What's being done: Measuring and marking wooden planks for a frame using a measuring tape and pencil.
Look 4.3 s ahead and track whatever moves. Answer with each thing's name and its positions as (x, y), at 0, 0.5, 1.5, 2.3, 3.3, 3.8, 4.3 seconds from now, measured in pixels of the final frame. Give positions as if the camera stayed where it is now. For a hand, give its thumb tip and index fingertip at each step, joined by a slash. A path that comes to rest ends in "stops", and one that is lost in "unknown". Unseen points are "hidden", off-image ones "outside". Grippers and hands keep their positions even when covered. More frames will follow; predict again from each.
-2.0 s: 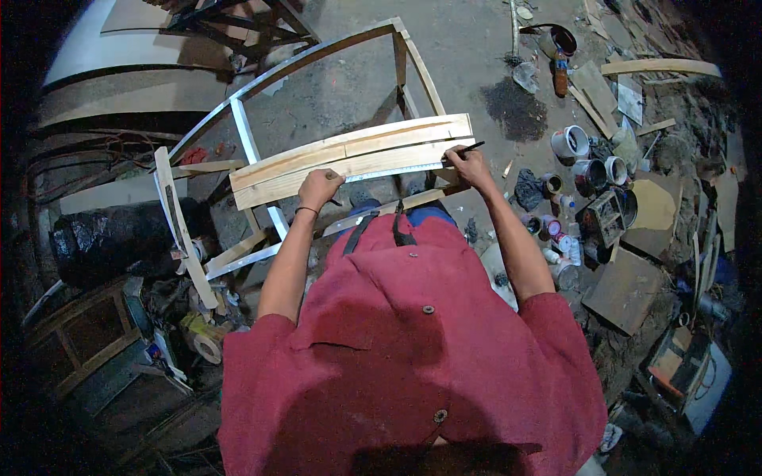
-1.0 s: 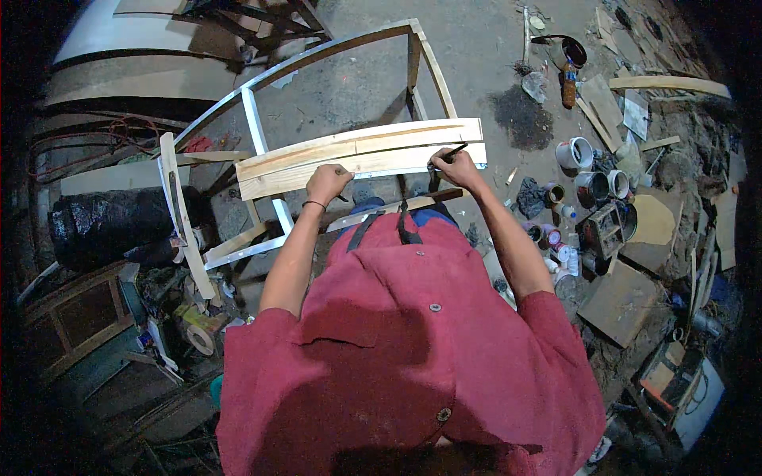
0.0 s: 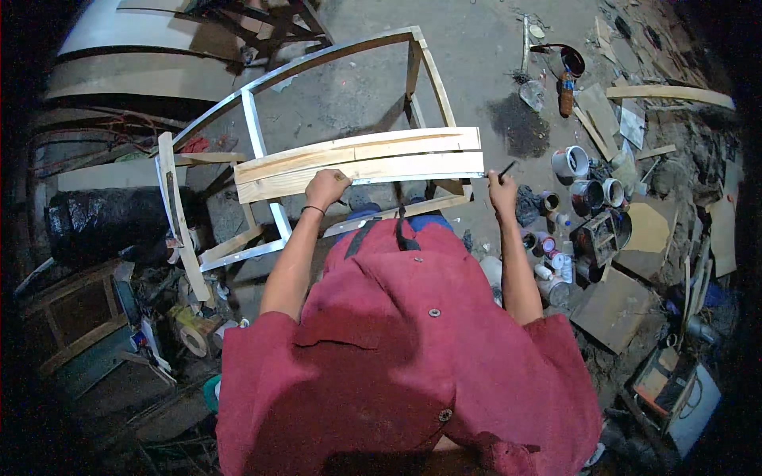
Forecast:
yellow measuring tape: (348, 181) (338, 142) stops
black pencil: (507, 169) (495, 121) (470, 122) (469, 122) (444, 123) (444, 124) (466, 149)
left hand: (353, 180)/(344, 182) (345, 144)/(337, 145) (342, 141)/(336, 141) (343, 142)/(336, 141) (343, 143)/(335, 142) (343, 142)/(336, 142) (337, 143)/(333, 141)
right hand: (490, 169)/(489, 174) (487, 128)/(480, 127) (449, 127)/(448, 127) (449, 126)/(448, 127) (425, 129)/(426, 128) (427, 128)/(426, 128) (446, 146)/(446, 145)

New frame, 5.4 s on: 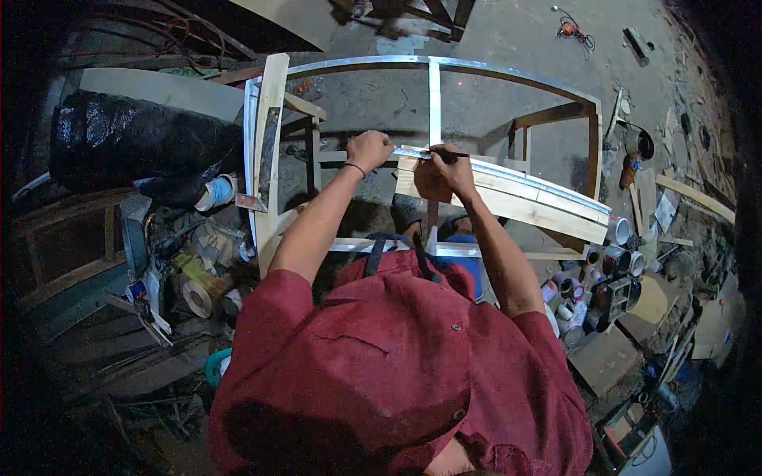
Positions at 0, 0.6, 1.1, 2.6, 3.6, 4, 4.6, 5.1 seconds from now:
yellow measuring tape: (388, 148) (388, 147) (388, 146) (381, 185) (384, 186) (385, 187) (386, 186) (458, 229)
black pencil: (450, 154) (450, 152) (450, 152) (527, 230) (444, 194) (442, 194) (440, 193) (471, 196)
left hand: (392, 148)/(387, 146) (393, 148)/(387, 146) (393, 149)/(386, 145) (382, 184)/(373, 182) (388, 186)/(384, 183) (388, 184)/(382, 182) (389, 185)/(382, 183) (463, 243)/(465, 226)
right hand: (433, 155)/(433, 148) (435, 154)/(434, 150) (434, 153)/(434, 149) (522, 213)/(509, 220) (429, 196)/(429, 188) (427, 196)/(428, 188) (428, 195)/(427, 186) (447, 189)/(446, 177)

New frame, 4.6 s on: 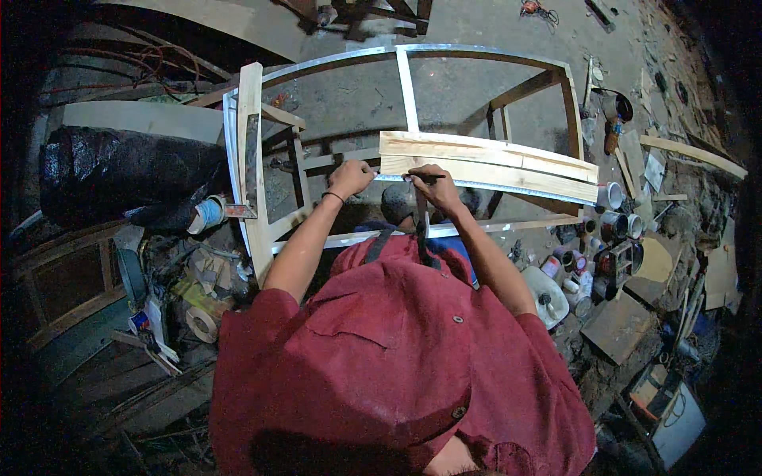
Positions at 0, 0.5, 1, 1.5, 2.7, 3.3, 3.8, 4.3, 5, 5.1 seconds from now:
yellow measuring tape: (371, 175) (450, 207) (306, 208) (256, 249) (260, 256) stops
black pencil: (426, 175) (456, 167) (440, 184) (444, 187) (507, 190) (595, 215) (592, 207) (587, 199) stops
metal try square: (250, 169) (250, 169) (250, 169) (250, 169) (473, 115) (582, 170) (588, 177) (580, 167) stops
bunch of pale wooden planks: (493, 165) (493, 165) (493, 165) (493, 165) (493, 165) (502, 164) (477, 160) (480, 161) (485, 163) (486, 164)
left hand: (375, 176)/(368, 175) (457, 220)/(456, 204) (323, 201)/(304, 195) (265, 233)/(247, 239) (490, 141)/(488, 151) (583, 191)/(580, 165) (519, 187)/(540, 150) stops
right hand: (414, 178)/(413, 170) (432, 163)/(428, 153) (420, 184)/(417, 175) (423, 186)/(421, 177) (498, 192)/(497, 181) (590, 210)/(588, 203) (586, 206)/(585, 203) (582, 198)/(581, 196) (578, 197)/(576, 195) (577, 197)/(575, 195)

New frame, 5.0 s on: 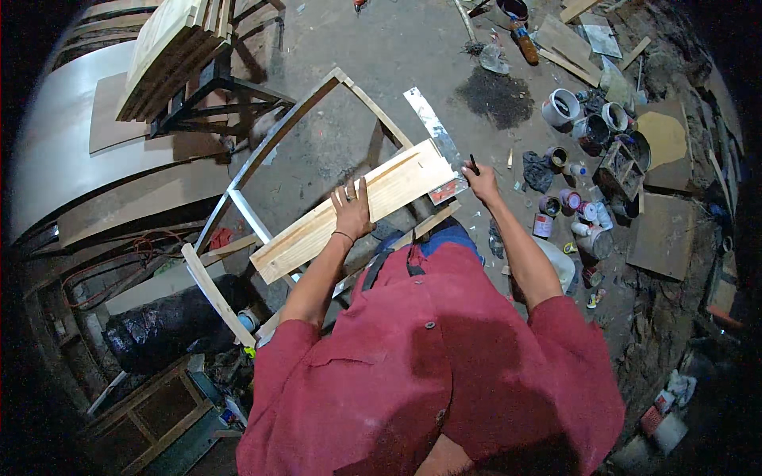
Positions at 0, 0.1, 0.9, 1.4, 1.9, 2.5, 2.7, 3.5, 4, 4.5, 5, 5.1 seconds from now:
black pencil: (474, 164) (473, 165) (472, 163) (455, 187) (438, 186) (439, 186) (443, 196) (435, 201) stops
metal try square: (439, 138) (439, 138) (438, 137) (419, 164) (405, 165) (401, 164) stops
left hand: (371, 223)/(360, 178) (372, 223)/(361, 178) (375, 223)/(362, 176) (380, 229)/(370, 177) (381, 214)/(377, 180) (405, 189)/(377, 175) (404, 191)/(377, 171) (405, 192)/(394, 168) stops
right hand: (462, 169)/(464, 166) (461, 170)/(463, 166) (462, 168)/(465, 162) (442, 195)/(444, 189) (420, 193)/(426, 199) (421, 191)/(427, 199) (425, 198)/(430, 202) (421, 201)/(423, 204) stops

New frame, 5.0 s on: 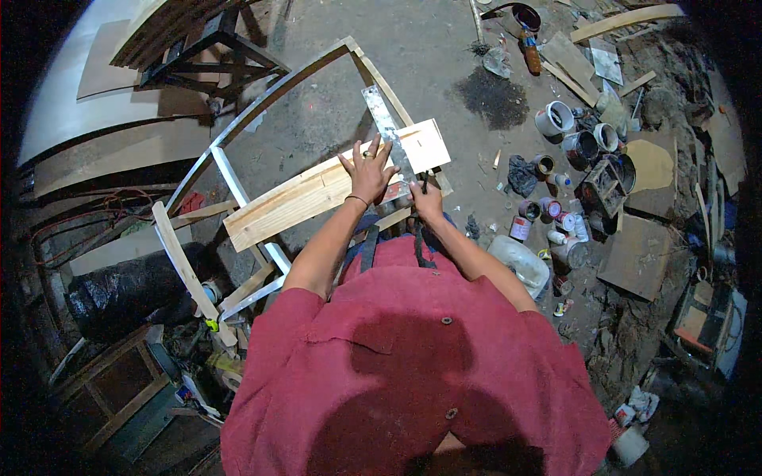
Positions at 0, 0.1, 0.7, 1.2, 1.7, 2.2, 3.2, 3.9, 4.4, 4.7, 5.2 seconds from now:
black pencil: (425, 182) (424, 182) (424, 182) (430, 143) (416, 158) (441, 181) (411, 188) stops
metal try square: (393, 142) (394, 141) (393, 142) (392, 141) (392, 139) (392, 140) (374, 147) stops
left hand: (397, 170)/(389, 143) (397, 170)/(390, 143) (397, 170)/(390, 144) (398, 169)/(391, 144) (397, 169)/(391, 144) (398, 169)/(390, 144) (376, 169)/(368, 145) stops
right hand: (411, 183)/(410, 188) (410, 182)/(410, 188) (410, 182)/(411, 191) (420, 142)/(422, 139) (416, 159)/(414, 151) (430, 184)/(431, 185) (397, 191)/(398, 192) stops

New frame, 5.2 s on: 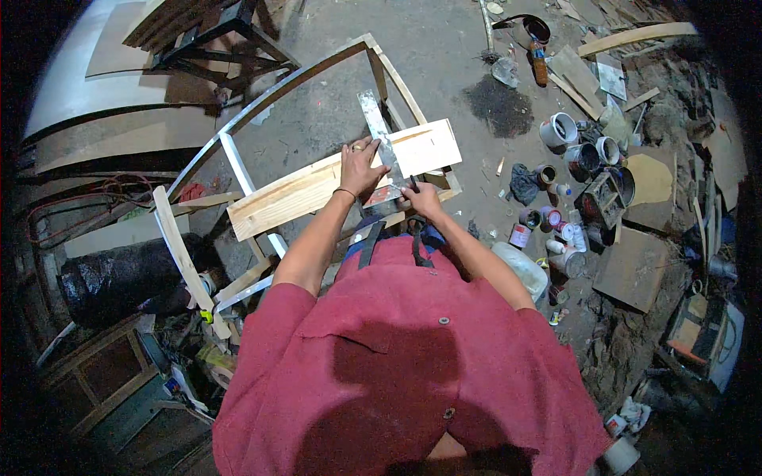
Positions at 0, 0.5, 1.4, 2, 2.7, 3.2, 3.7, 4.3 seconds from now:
black pencil: (414, 184) (414, 185) (423, 144) (427, 199) (402, 194) (293, 229) (286, 237) (284, 236)
metal try square: (385, 145) (384, 145) (384, 141) (384, 142) (364, 164) (259, 205) (251, 209) (250, 203)
left hand: (387, 167)/(377, 141) (388, 169)/(377, 142) (390, 168)/(379, 141) (390, 168)/(380, 141) (350, 163)/(333, 145) (233, 207)/(223, 197) (245, 211)/(233, 193) (248, 216)/(241, 198)
right hand: (401, 188)/(403, 192) (401, 189)/(405, 193) (413, 142)/(417, 144) (417, 201)/(427, 200) (387, 198)/(389, 198) (280, 233)/(285, 236) (273, 239)/(276, 240) (271, 237)/(274, 237)

